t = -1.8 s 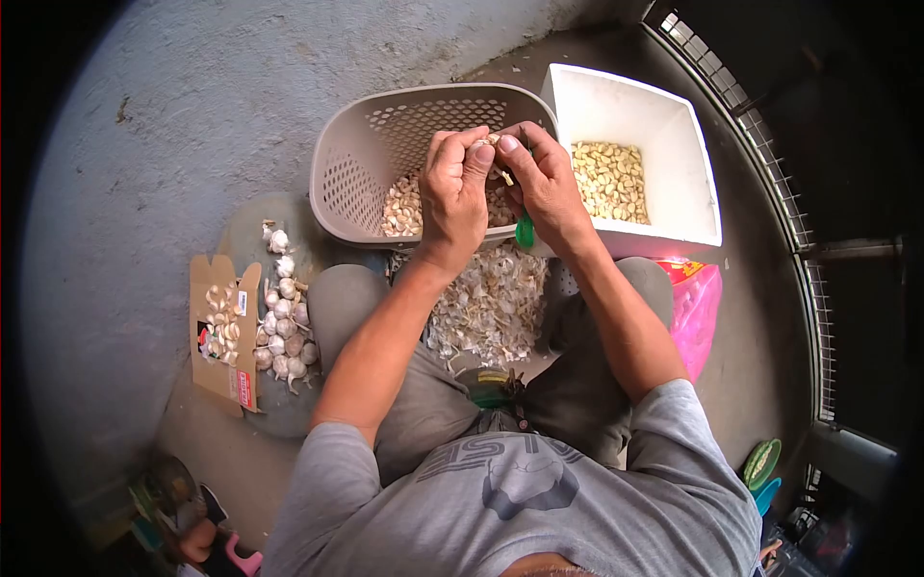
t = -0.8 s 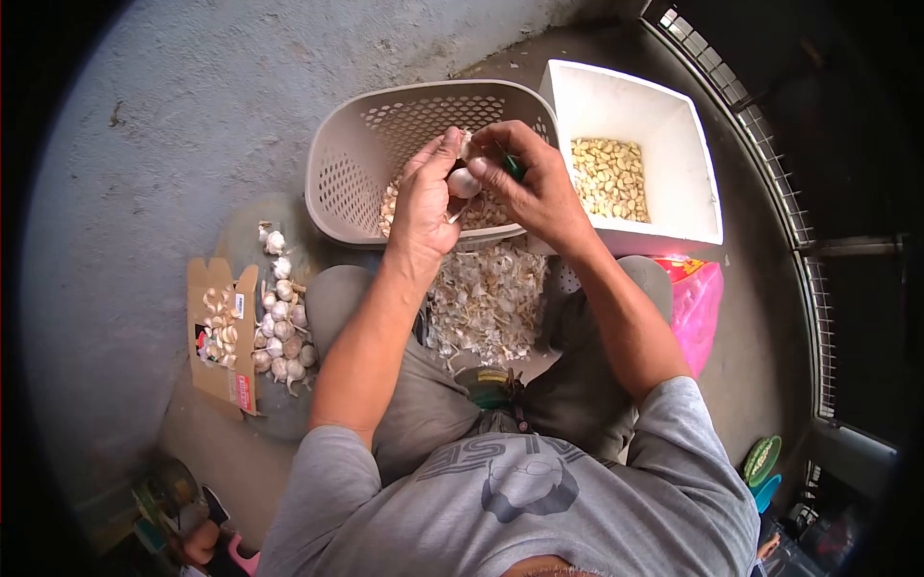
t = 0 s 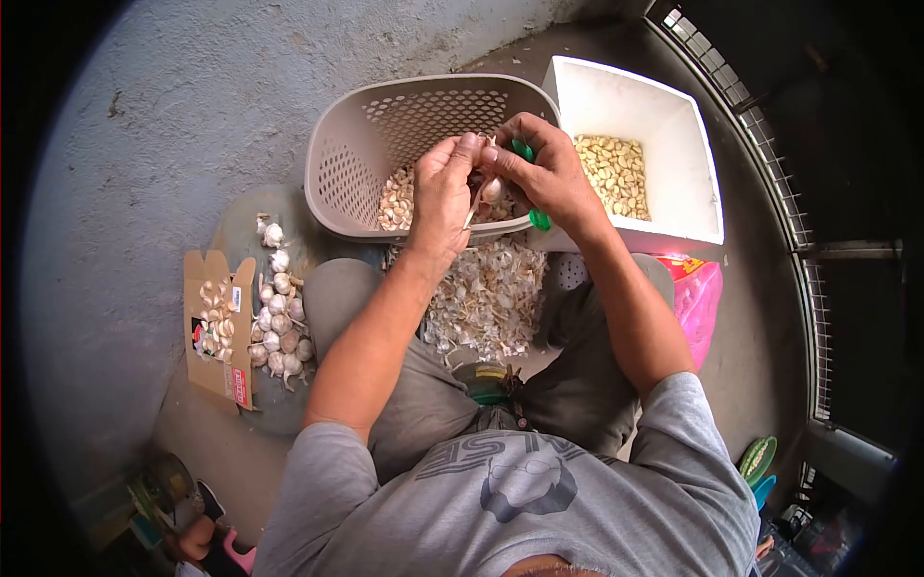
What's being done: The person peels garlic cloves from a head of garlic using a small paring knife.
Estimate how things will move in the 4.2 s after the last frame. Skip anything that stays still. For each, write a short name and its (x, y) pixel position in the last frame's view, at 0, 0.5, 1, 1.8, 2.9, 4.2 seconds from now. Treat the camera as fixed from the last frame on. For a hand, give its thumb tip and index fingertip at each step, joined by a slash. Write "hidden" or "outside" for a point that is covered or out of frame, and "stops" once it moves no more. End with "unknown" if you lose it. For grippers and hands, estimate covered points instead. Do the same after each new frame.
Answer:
green-handled knife: (530, 183) (514, 173) (522, 167) (534, 188) (548, 189) (549, 188)
partial head of garlic: (488, 170) (475, 164) (474, 193) hidden hidden hidden
garlic clove: hidden hidden (476, 175) (498, 136) (510, 155) (507, 162)
left hand: (466, 133)/(487, 143) (449, 131)/(481, 141) (459, 126)/(496, 133) (484, 140)/(489, 153) (500, 168)/(499, 177) (495, 176)/(487, 171)
right hand: (486, 153)/(497, 151) (474, 157)/(486, 142) (483, 155)/(478, 139) (507, 133)/(500, 134) (512, 149)/(508, 143) (503, 170)/(503, 157)

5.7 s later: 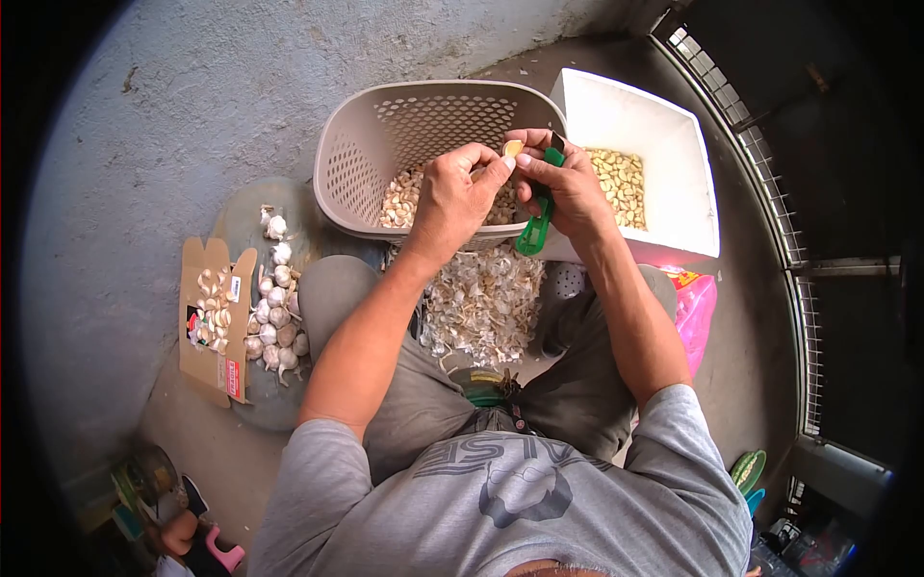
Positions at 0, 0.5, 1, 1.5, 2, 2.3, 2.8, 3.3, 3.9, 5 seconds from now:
green-handled knife: (543, 199) (541, 195) (540, 195) (537, 200) (531, 199) (528, 201) (529, 204) (530, 204) (554, 186) (525, 207)
garlic clove: (513, 149) (506, 157) (507, 155) (507, 158) (501, 159) (501, 161) (495, 164) (509, 156) (531, 146) hidden
left hand: (500, 165)/(496, 175) (497, 153)/(490, 159) (498, 158)/(497, 162) (494, 161)/(497, 166) (498, 159)/(495, 155) (496, 162)/(492, 162) (485, 157)/(479, 164) (489, 160)/(483, 161) (520, 227)/(512, 226) (501, 137)/(494, 152)
right hand: (517, 155)/(510, 140) (513, 161)/(502, 145) (513, 158)/(504, 147) (514, 157)/(503, 153) (508, 160)/(501, 157) (507, 159)/(502, 158) (496, 166)/(494, 165) (509, 153)/(505, 150) (536, 137)/(531, 132) (491, 153)/(495, 162)

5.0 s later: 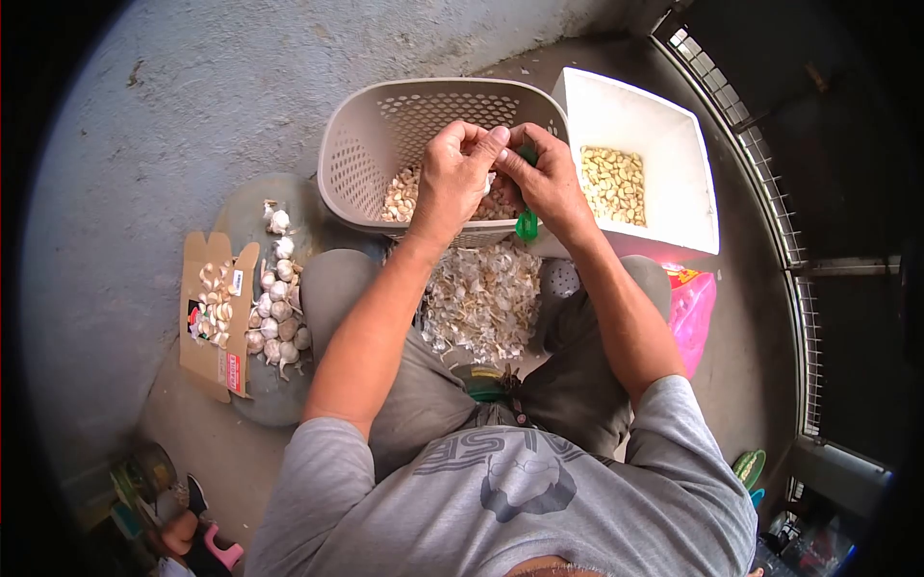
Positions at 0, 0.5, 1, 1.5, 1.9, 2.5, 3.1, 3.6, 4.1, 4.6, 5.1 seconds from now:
green-handled knife: (527, 199) (527, 193) (522, 190) (524, 193) (526, 198) (537, 181) (558, 177) (536, 187) (500, 163) (559, 170) (552, 169)
partial head of garlic: (491, 170) (491, 152) (479, 155) (473, 151) (481, 152) (490, 151) (496, 171) (495, 169) (482, 184) (480, 165) (487, 181)
garlic clove: hidden hidden hidden hidden hidden hidden (522, 134) (501, 145) (496, 143) (492, 140) (523, 129)
left hand: (504, 131)/(497, 145) (488, 126)/(496, 134) (464, 120)/(479, 129) (455, 113)/(471, 128) (465, 112)/(478, 133) (492, 128)/(494, 132) (513, 137)/(510, 135) (496, 136)/(503, 149) (480, 154)/(488, 152) (481, 124)/(491, 143) (501, 141)/(502, 153)
right hand: (495, 146)/(498, 155) (500, 143)/(506, 148) (483, 147)/(495, 144) (486, 149)/(491, 153) (505, 134)/(498, 154) (494, 143)/(494, 122) (521, 136)/(528, 133) (502, 139)/(508, 146) (488, 161)/(499, 157) (522, 132)/(520, 116) (519, 130)/(523, 126)

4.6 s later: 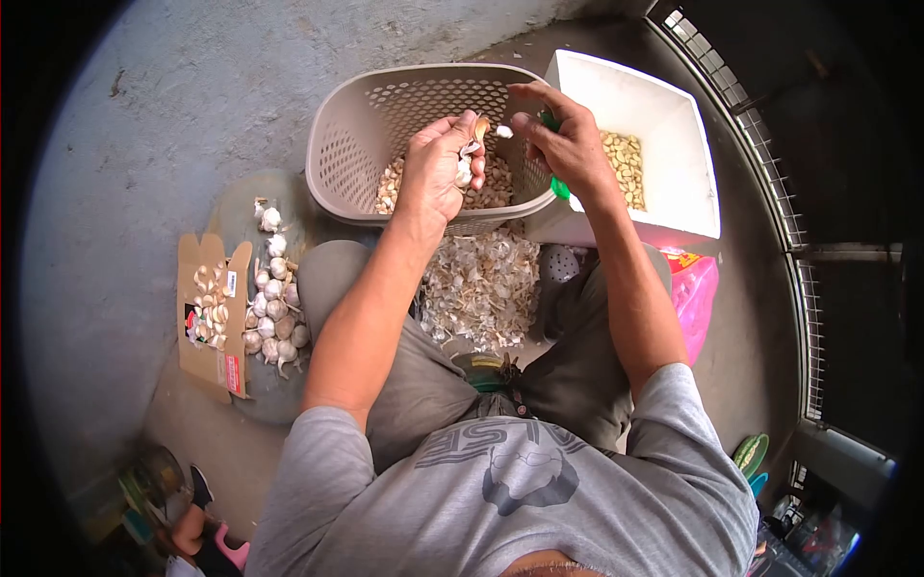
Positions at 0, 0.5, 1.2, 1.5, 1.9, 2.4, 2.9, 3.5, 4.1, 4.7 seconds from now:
green-handled knife: (554, 156) (547, 155) (542, 164) (538, 168) (553, 160) (497, 164) (503, 163) (502, 149) (545, 133) (538, 190)
partial head of garlic: (471, 153) (478, 170) (474, 170) (473, 170) (470, 172) (468, 173) (487, 160) (492, 142) (497, 131) (491, 133)
garlic clove: (482, 127) (514, 114) (506, 131) (505, 133) (510, 130) hidden hidden hidden hidden hidden
left hand: (470, 111)/(482, 129) (492, 128)/(494, 139) (498, 136)/(490, 148) (482, 123)/(483, 133) (532, 204)/(528, 197) (449, 97)/(481, 124) (485, 110)/(487, 146) (478, 118)/(483, 153) (487, 122)/(503, 119) (500, 133)/(499, 130)
right hand: (513, 118)/(511, 101) (511, 115)/(515, 111) (503, 134)/(500, 122) (503, 133)/(496, 118) (515, 124)/(508, 112) (471, 179)/(471, 160) (482, 173)/(488, 150) (488, 155)/(496, 162) (513, 129)/(519, 132) (516, 139)/(517, 150)

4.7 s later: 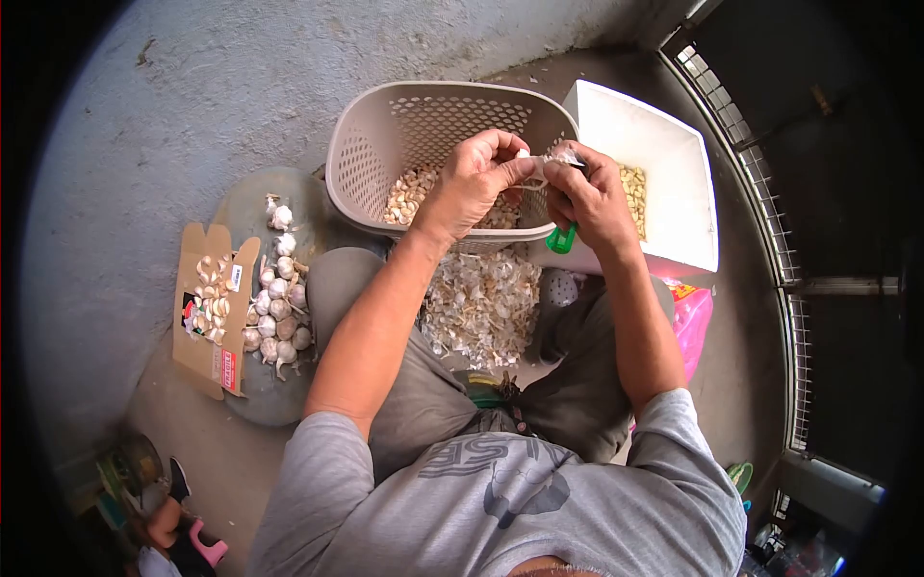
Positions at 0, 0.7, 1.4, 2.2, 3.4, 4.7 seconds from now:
green-handled knife: (563, 216) (526, 253) (562, 176) (565, 192) (569, 203) (605, 194)
partial head of garlic: (524, 159) (499, 135) (535, 164) (534, 165) (520, 161) (533, 173)
left hand: (533, 160)/(530, 156) (481, 122)/(503, 125) (530, 145)/(535, 167) (527, 152)/(532, 170) (515, 144)/(532, 162) (533, 155)/(540, 178)
right hand: (548, 166)/(546, 177) (511, 278)/(509, 255) (529, 178)/(534, 159) (538, 167)/(536, 162) (529, 166)/(534, 170) (620, 123)/(612, 134)

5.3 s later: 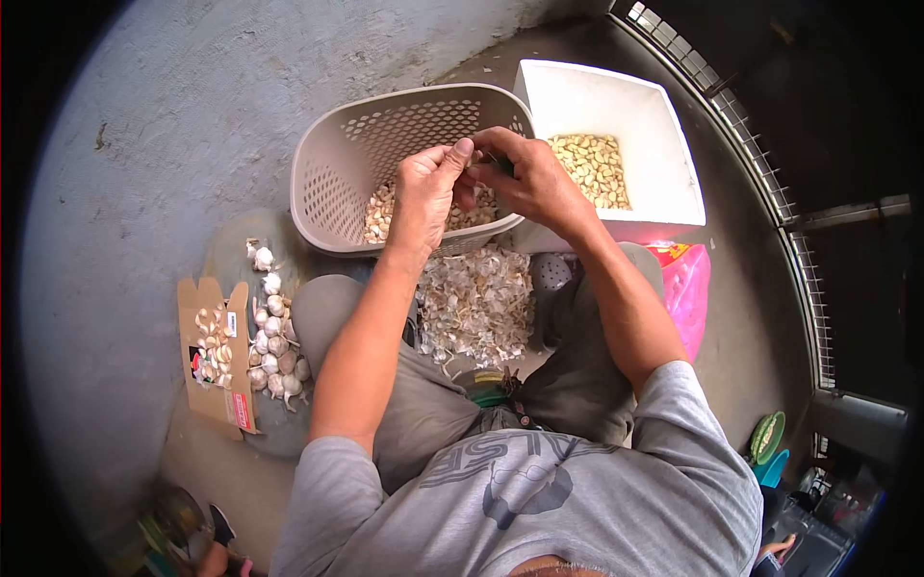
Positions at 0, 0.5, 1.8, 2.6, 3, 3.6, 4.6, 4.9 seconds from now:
green-handled knife: (501, 164) (566, 153) (507, 201) (527, 183) (532, 187) (523, 192) (506, 165) (511, 193)
garlic clove: hidden hidden (465, 145) (494, 137) (489, 152) (476, 158) (467, 168) (467, 166)
left hand: (469, 139)/(480, 164) (502, 180)/(505, 174) (456, 149)/(451, 150) (511, 240)/(512, 234) (481, 169)/(475, 166) (464, 159)/(475, 168) (455, 161)/(451, 160) (451, 160)/(448, 163)
right hand: (474, 170)/(477, 151) (596, 97)/(576, 93) (471, 150)/(474, 153) (499, 138)/(492, 130) (491, 158)/(490, 150) (478, 161)/(481, 156) (470, 177)/(478, 165) (463, 172)/(480, 165)

